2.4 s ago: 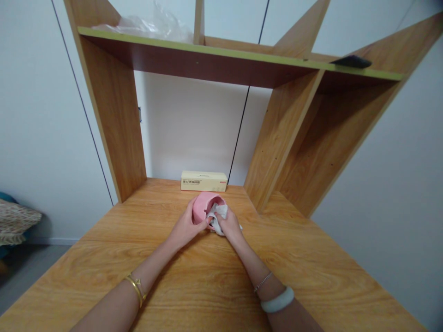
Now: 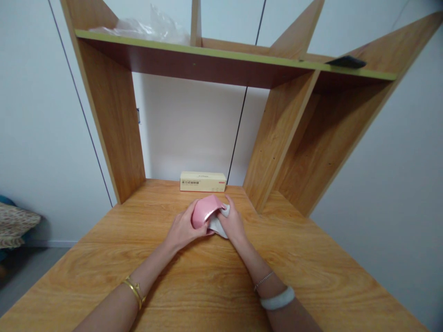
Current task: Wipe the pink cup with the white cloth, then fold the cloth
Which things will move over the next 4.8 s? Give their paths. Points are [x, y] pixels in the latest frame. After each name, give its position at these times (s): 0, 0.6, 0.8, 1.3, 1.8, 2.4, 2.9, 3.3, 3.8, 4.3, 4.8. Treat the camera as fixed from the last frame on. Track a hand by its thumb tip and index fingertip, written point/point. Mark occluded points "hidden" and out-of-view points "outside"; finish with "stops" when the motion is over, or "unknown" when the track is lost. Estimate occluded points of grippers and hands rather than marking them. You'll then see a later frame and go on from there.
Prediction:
pink faceted cup: [206, 211] [205, 205] [205, 210] [210, 202] [205, 210] [209, 203] [204, 209] [208, 204] [204, 207] [204, 213] [203, 206]
left hand: [207, 223]/[201, 201] [208, 218]/[198, 200] [210, 224]/[201, 203] [209, 221]/[197, 196] [207, 222]/[200, 204] [209, 219]/[199, 199] [206, 217]/[198, 204] [207, 216]/[195, 194] [205, 216]/[197, 203] [205, 219]/[198, 200] [205, 217]/[195, 197]
right hand: [218, 210]/[226, 195] [215, 208]/[222, 197] [219, 210]/[228, 193] [219, 206]/[219, 201] [217, 209]/[226, 194] [215, 206]/[214, 206] [218, 210]/[226, 192] [219, 208]/[221, 199] [216, 209]/[226, 193] stops

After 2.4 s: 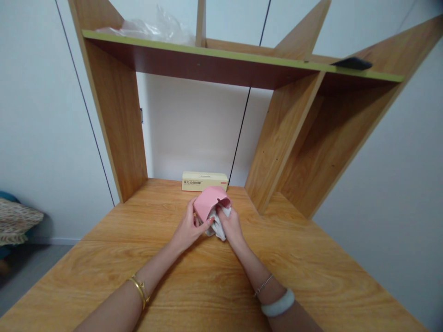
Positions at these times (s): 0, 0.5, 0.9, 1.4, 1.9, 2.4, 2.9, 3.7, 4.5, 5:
pink faceted cup: [211, 203] [206, 209] [211, 205] [206, 207] [207, 213] [206, 206] [207, 214] [204, 209] [198, 201] [242, 203]
white cloth: [217, 224] [218, 221] [218, 223] [217, 223] [218, 224] [217, 224] [219, 226] [218, 223] [214, 240] [214, 240]
left hand: [212, 219]/[202, 199] [208, 217]/[201, 204] [209, 217]/[197, 194] [207, 216]/[200, 203] [207, 220]/[201, 200] [208, 217]/[198, 197] [209, 221]/[204, 199] [202, 213]/[199, 204] [188, 201]/[189, 207] [204, 213]/[207, 214]
right hand: [218, 206]/[216, 206] [220, 210]/[228, 193] [221, 208]/[223, 199] [218, 210]/[228, 194] [219, 209]/[226, 196] [215, 210]/[227, 196] [219, 209]/[222, 198] [220, 207]/[230, 194] [210, 202]/[216, 196] [254, 205]/[249, 207]

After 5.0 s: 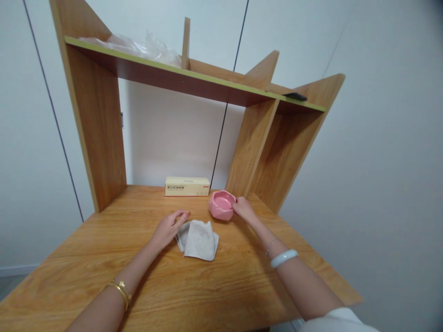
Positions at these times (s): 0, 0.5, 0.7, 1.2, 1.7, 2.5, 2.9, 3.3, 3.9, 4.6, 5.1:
pink faceted cup: [222, 205] [227, 210] stops
white cloth: [198, 240] [198, 240] [198, 240] [211, 243] [210, 254] [218, 256] [225, 257] [226, 259] [224, 265] [211, 263] [196, 262]
left hand: [189, 215]/[191, 216] [183, 218]/[184, 221] [185, 224]/[182, 225] [193, 233]/[188, 233] [190, 239]/[187, 234] [175, 266]/[183, 258] [188, 256]/[193, 254] [181, 278]/[194, 273] [196, 264]/[208, 257] [186, 231]/[193, 227] [173, 247]/[178, 252]

